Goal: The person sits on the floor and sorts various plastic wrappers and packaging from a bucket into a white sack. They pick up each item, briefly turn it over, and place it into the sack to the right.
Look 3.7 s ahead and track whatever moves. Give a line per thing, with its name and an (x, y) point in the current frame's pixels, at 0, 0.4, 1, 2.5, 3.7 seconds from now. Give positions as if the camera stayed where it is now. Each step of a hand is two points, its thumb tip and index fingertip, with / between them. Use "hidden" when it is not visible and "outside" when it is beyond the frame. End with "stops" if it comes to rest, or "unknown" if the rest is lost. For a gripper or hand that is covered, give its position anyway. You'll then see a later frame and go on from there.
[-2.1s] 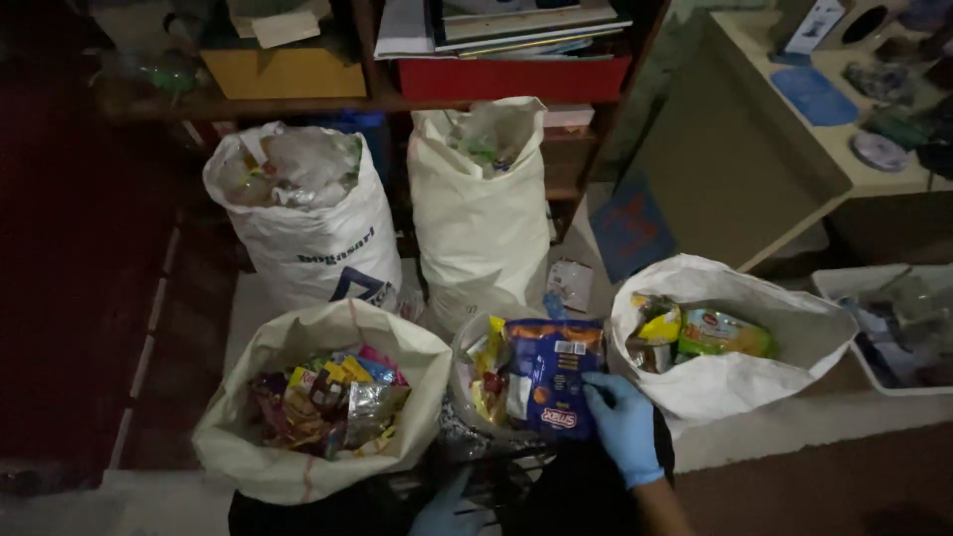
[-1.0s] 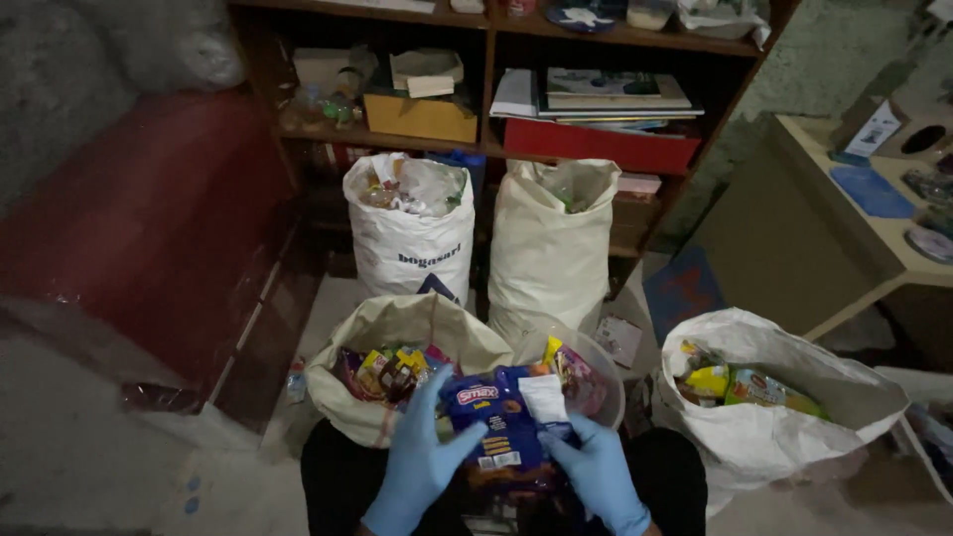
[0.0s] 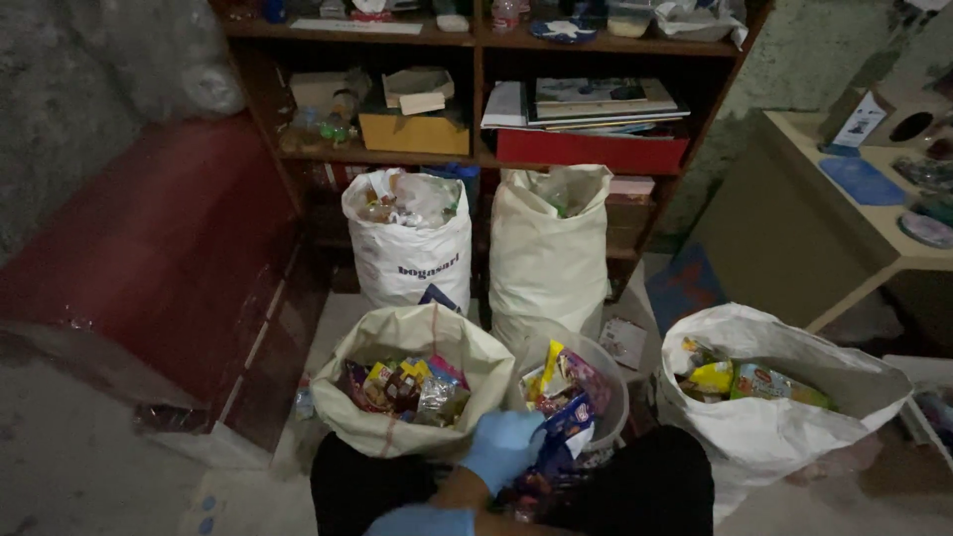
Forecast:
blue Smax snack bag: (557, 444) (522, 422) (521, 453) (495, 440) (513, 482)
left hand: (545, 432)/(535, 433) (495, 429)/(492, 428) (485, 447)/(491, 418) (476, 443)/(483, 408) (500, 473)/(503, 487)
right hand: (395, 520)/(392, 489) outside/(437, 528) (543, 446)/(539, 416) (495, 475)/(476, 436) (520, 481)/(505, 442)

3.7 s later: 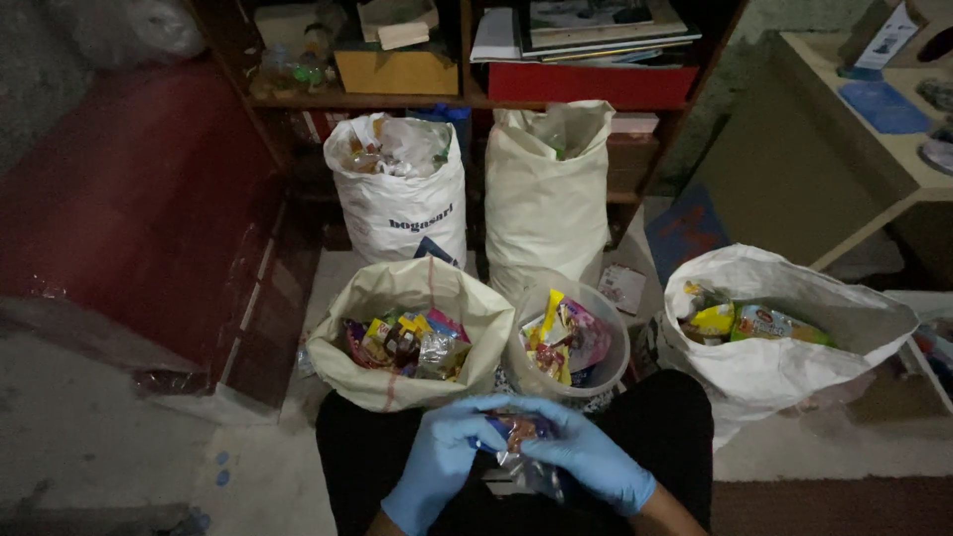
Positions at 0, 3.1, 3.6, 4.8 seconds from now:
blue Smax snack bag: (515, 441) (700, 335) stops
red and yellow wrapper: hidden (564, 361) (535, 414) (740, 326)
left hand: (501, 433)/(505, 447) (472, 474)/(490, 472) (512, 407)/(516, 416) unknown
right hand: (522, 440)/(506, 401) (573, 357)/(572, 353) (565, 417)/(562, 393) (678, 381)/(679, 367)

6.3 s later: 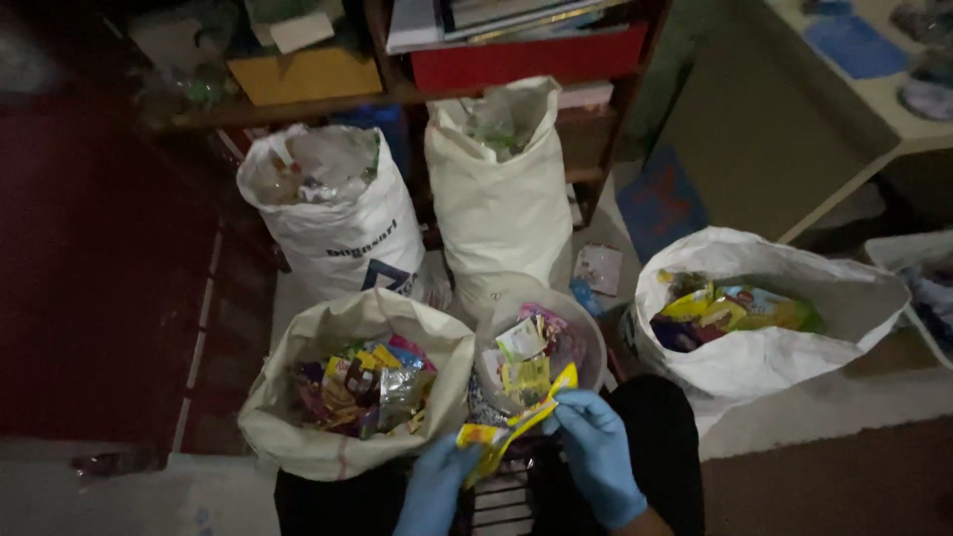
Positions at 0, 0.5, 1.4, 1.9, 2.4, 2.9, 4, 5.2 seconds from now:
long yellow wrapper: (520, 424) (501, 449) (492, 442) (485, 435) (691, 332) (698, 319) stops
left hand: (478, 448)/(485, 444) (469, 527)/(497, 486) (423, 466)/(422, 492) (425, 478)/(423, 477) (417, 451)/(431, 453) (462, 509)/(462, 485) (489, 489)/(501, 462) (517, 459)/(507, 425)
right hand: (559, 411)/(556, 399) (539, 427)/(541, 368) (539, 430)/(536, 380) (543, 425)/(547, 413) (731, 380)/(738, 369) (769, 346)/(788, 328) (518, 424)/(519, 426) (516, 426)/(528, 440)

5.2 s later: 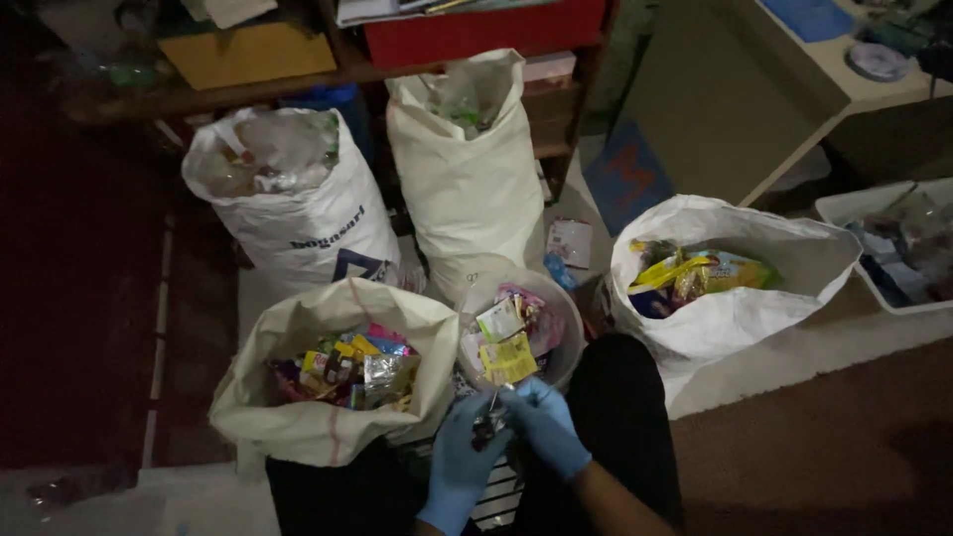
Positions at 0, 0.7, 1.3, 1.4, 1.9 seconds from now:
silver foil wrapper: (488, 420) (488, 478) (482, 495) (481, 484) (483, 484)
left hand: (509, 426)/(495, 395) (487, 477)/(491, 459) (457, 447)/(449, 483) (456, 446)/(449, 482) (472, 462)/(465, 451)
right hand: (504, 395)/(517, 407) (477, 458)/(488, 465) (496, 444)/(507, 452) (492, 434)/(508, 445) (488, 457)/(475, 444)

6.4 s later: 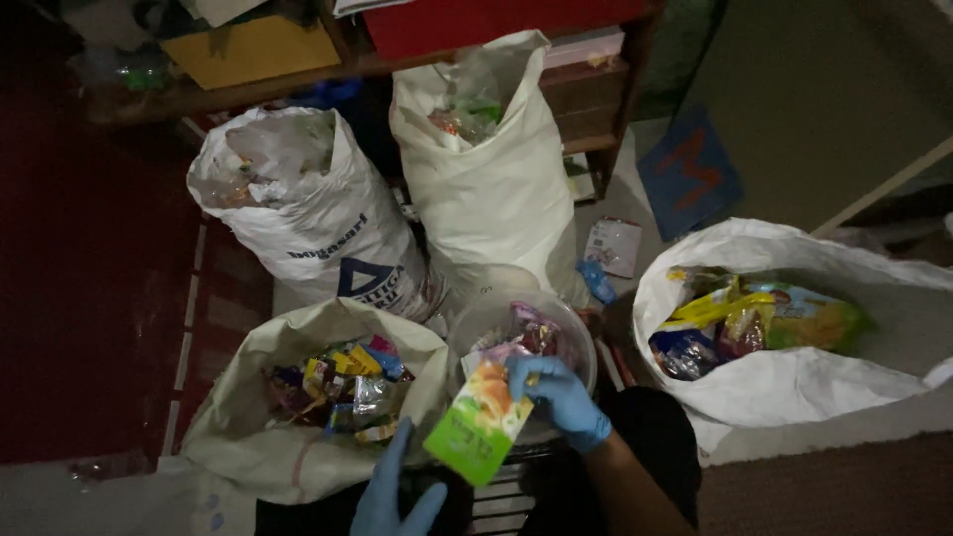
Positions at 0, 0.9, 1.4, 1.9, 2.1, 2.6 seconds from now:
green Teh Tarik sachet: (481, 421) (435, 470) (453, 498) (453, 494) (440, 512) (459, 491)
left hand: (441, 480)/(414, 422) (386, 502)/(396, 493) outside/(406, 494) (410, 525)/(418, 492) outside outside/(410, 488)
right hand: (519, 390)/(520, 397) (494, 512)/(480, 460) (443, 520)/(436, 483) (451, 514)/(442, 501) outside/(448, 531) (450, 519)/(450, 514)

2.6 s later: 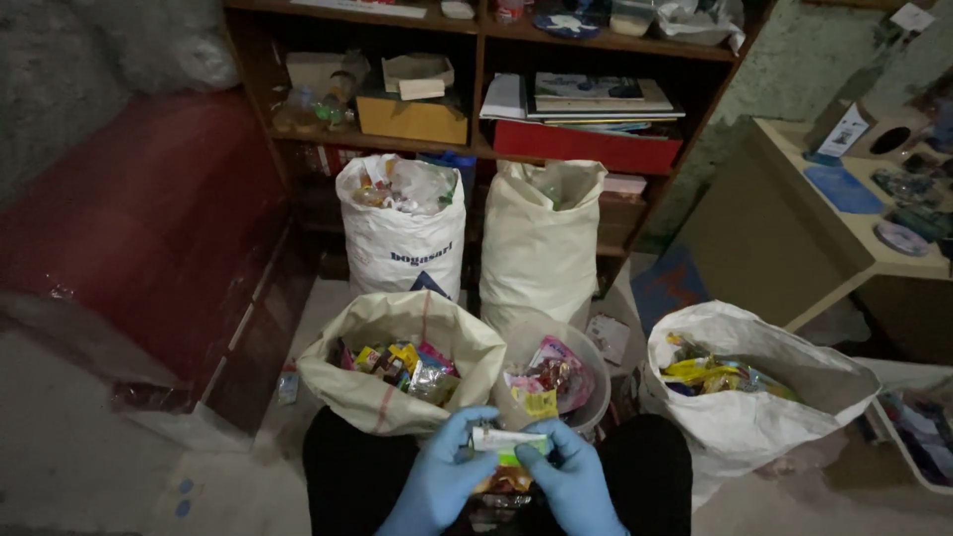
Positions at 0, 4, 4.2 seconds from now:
green Teh Tarik sachet: (509, 451) (727, 390) (727, 390)
right hand: (520, 447)/(522, 443) (536, 380)/(531, 376) (576, 370)/(578, 375)

